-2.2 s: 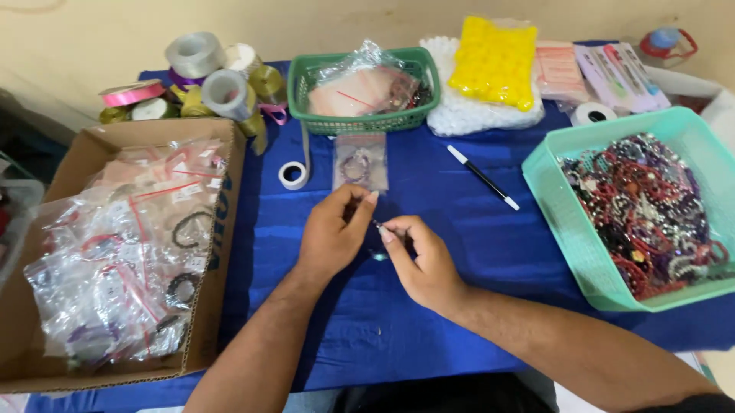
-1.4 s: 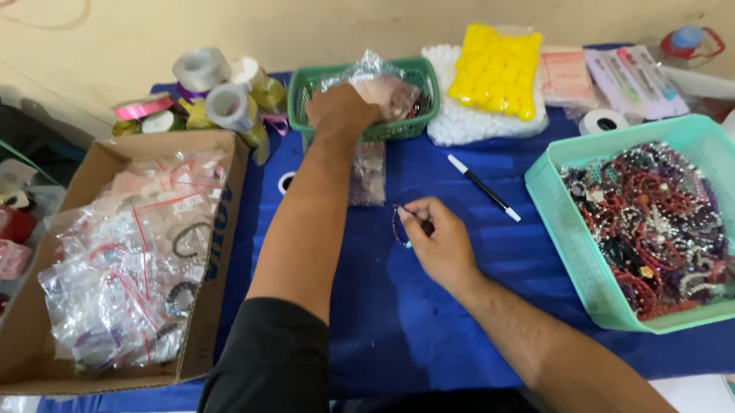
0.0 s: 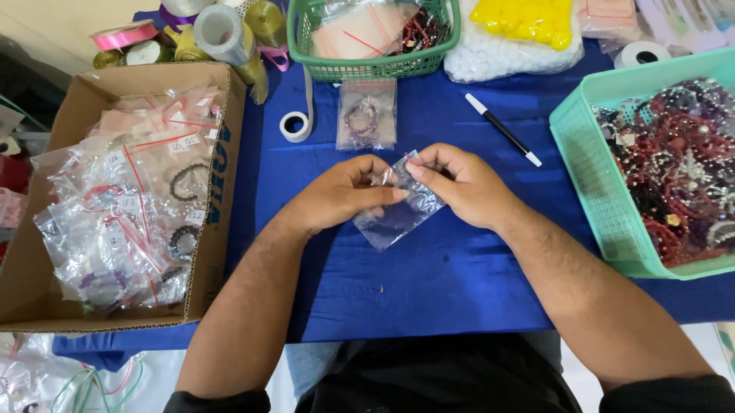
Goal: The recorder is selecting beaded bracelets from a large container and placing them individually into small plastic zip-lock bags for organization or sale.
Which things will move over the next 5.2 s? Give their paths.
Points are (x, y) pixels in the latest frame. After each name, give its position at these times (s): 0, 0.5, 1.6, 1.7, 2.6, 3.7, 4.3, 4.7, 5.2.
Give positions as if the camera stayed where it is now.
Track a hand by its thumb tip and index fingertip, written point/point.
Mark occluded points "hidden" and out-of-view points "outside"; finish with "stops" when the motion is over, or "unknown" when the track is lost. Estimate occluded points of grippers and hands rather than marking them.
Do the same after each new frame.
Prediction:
purple beaded bracelet with green charm: (416, 195) (416, 195) (431, 155) (431, 162) (440, 183) (403, 223) (406, 224) (405, 233) (409, 251)
small clear zip-lock bag: (397, 204) (407, 217) (377, 199) (378, 199) (387, 210) (407, 208) (408, 202) (406, 210) (411, 225)
left hand: (397, 195)/(398, 185) (404, 195)/(405, 206) (390, 177)/(385, 171) (390, 177)/(385, 169) (393, 177)/(406, 178) (402, 181)/(410, 172) (391, 168)/(397, 173) (386, 169)/(388, 178) (394, 191)/(396, 195)
right hand: (416, 170)/(410, 168) (416, 171)/(431, 185) (438, 155)/(442, 154) (438, 152)/(439, 156) (449, 156)/(437, 170) (431, 169)/(429, 177) (427, 171)/(427, 174) (426, 175)/(429, 181) (419, 195)/(418, 189)

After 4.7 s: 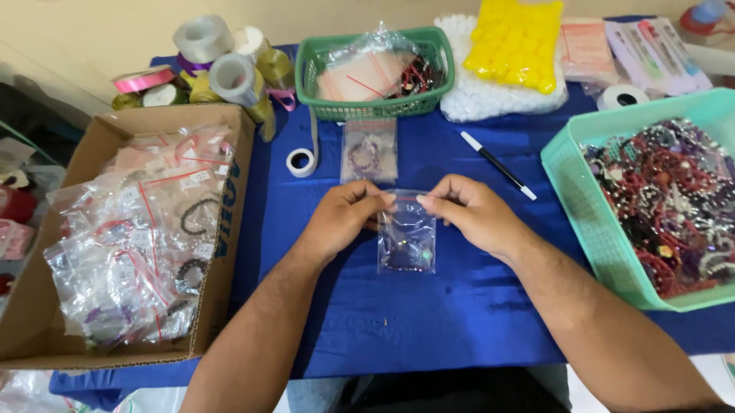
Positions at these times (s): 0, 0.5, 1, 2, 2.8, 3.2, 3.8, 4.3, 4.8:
purple beaded bracelet with green charm: (408, 256) (411, 274) (413, 276) (394, 243) (372, 157) stops
small clear zip-lock bag: (407, 233) (412, 248) (413, 252) (395, 223) (371, 141) stops
left hand: (386, 194)/(388, 202) (395, 215)/(397, 218) (398, 219)/(407, 222) (384, 190)/(391, 195) (351, 174)/(341, 138) (364, 173)/(362, 150) (377, 177)/(374, 150) (375, 168)/(372, 150) (381, 174)/(373, 149)
right hand: (425, 199)/(428, 204) (419, 218)/(418, 212) (415, 221)/(413, 222) (421, 202)/(417, 204) (380, 139)/(379, 144) (387, 139)/(403, 127) (407, 164)/(400, 158) (406, 171)/(401, 155) (411, 173)/(398, 157)

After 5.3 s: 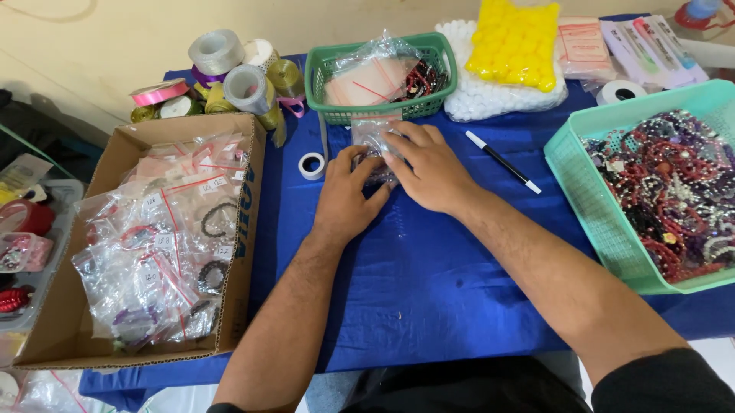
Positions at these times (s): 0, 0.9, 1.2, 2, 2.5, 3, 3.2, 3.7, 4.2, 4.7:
red beaded bracelet: hidden hidden hidden (704, 166) outside (600, 130) (477, 190) (427, 237) stops
left hand: (386, 190)/(381, 159) (385, 190)/(365, 142) (399, 194)/(390, 171) (419, 226)/(412, 217) (422, 226)/(416, 217) (434, 229)/(430, 209) (445, 232)/(435, 193) (423, 247)/(410, 210) (396, 117)/(382, 110) (406, 102)/(368, 87)
right hand: (391, 160)/(388, 135) (425, 144)/(427, 114) (574, 118)/(574, 102) (700, 173)/(704, 162) outside (631, 120)/(639, 102) (490, 172)/(493, 163) (440, 228)/(449, 219) (431, 226)/(437, 224) (437, 230)/(442, 229)

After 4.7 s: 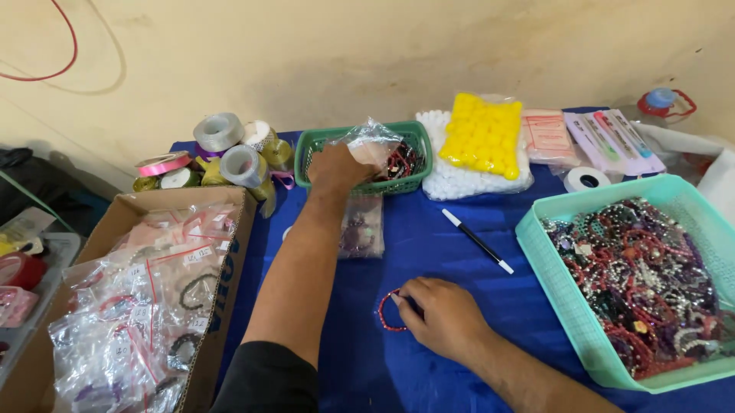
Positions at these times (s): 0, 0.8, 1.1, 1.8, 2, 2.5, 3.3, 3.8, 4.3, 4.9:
red beaded bracelet: (395, 311) (396, 310) (396, 310) (396, 310) (396, 310) (396, 310) (396, 310) (405, 270) (410, 272) (398, 296)
small clear zip-lock bag: (367, 154) (399, 239) (376, 291) (379, 308) (377, 325) (378, 331) (364, 320) (352, 319) (367, 308) (382, 325)
left hand: (379, 171)/(346, 155) (397, 264)/(402, 294) (373, 267)/(361, 274) (359, 273)/(336, 243) (384, 311)/(379, 283) (383, 307)/(380, 300) (380, 301)/(379, 290) (380, 309)/(361, 302) (381, 307)/(382, 299) (383, 311)/(395, 294)
right hand: (400, 301)/(406, 299) (398, 296)/(410, 267) (410, 284)/(397, 275) (393, 298)/(384, 290) (389, 303)/(380, 293) (397, 294)/(392, 298) (400, 328)/(402, 277) (413, 276)/(416, 264) (424, 265)/(413, 265) (414, 280)/(407, 285)

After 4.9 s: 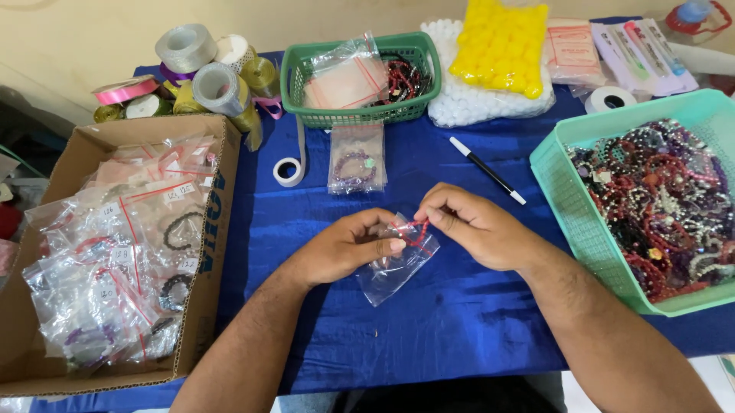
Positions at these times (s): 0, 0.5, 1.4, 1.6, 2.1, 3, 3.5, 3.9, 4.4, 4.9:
red beaded bracelet: (411, 233) (410, 240) (406, 250) (407, 258) (402, 251) (397, 257) (406, 254) (409, 258) (408, 268) (418, 265)
small clear zip-lock bag: (396, 260) (401, 264) (406, 253) (408, 250) (405, 235) (398, 239) (406, 233) (409, 239) (408, 248) (416, 247)
left hand: (398, 246)/(409, 231) (408, 254)/(410, 235) (404, 237)/(408, 215) (404, 237)/(409, 214) (386, 212)/(393, 211) (379, 203)/(383, 214) (382, 205)/(387, 209) (385, 210)/(391, 213) (392, 218)/(397, 219) (389, 215)/(400, 219)
right hand: (431, 214)/(423, 220) (421, 231)/(414, 226) (435, 220)/(424, 177) (435, 222)/(425, 192) (425, 204)/(428, 210) (427, 205)/(428, 213) (427, 204)/(432, 213) (422, 210)/(424, 213) (409, 223)/(408, 225) (411, 221)/(405, 221)

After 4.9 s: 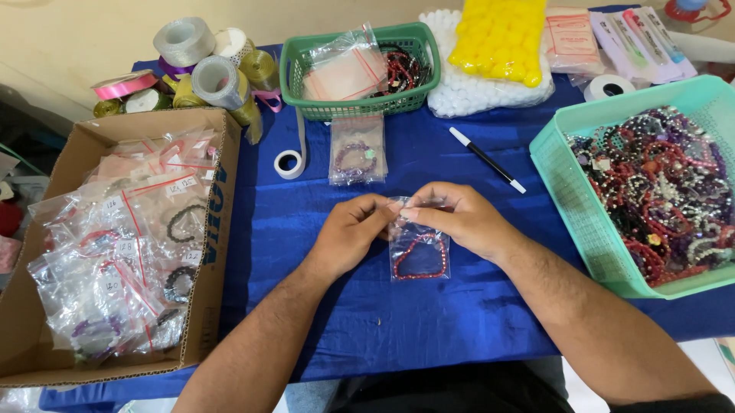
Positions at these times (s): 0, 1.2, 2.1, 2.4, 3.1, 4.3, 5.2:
red beaded bracelet: (420, 257) (428, 250) (409, 163) (417, 159) stops
small clear zip-lock bag: (418, 240) (428, 236) (410, 151) (415, 146) stops
red beaded bracelet: hidden hidden hidden hidden hidden (609, 154) (401, 250)
left hand: (392, 208)/(402, 212) (402, 217)/(398, 201) (402, 227)/(392, 207) (398, 224)/(392, 203) (407, 230)/(402, 211) (410, 228)/(404, 210) (371, 130)/(362, 126)
right hand: (414, 213)/(408, 213) (439, 204)/(438, 178) (413, 168)/(410, 142) (428, 164)/(427, 131) (674, 205)/(679, 202) (625, 141)/(636, 136) (406, 248)/(419, 234)

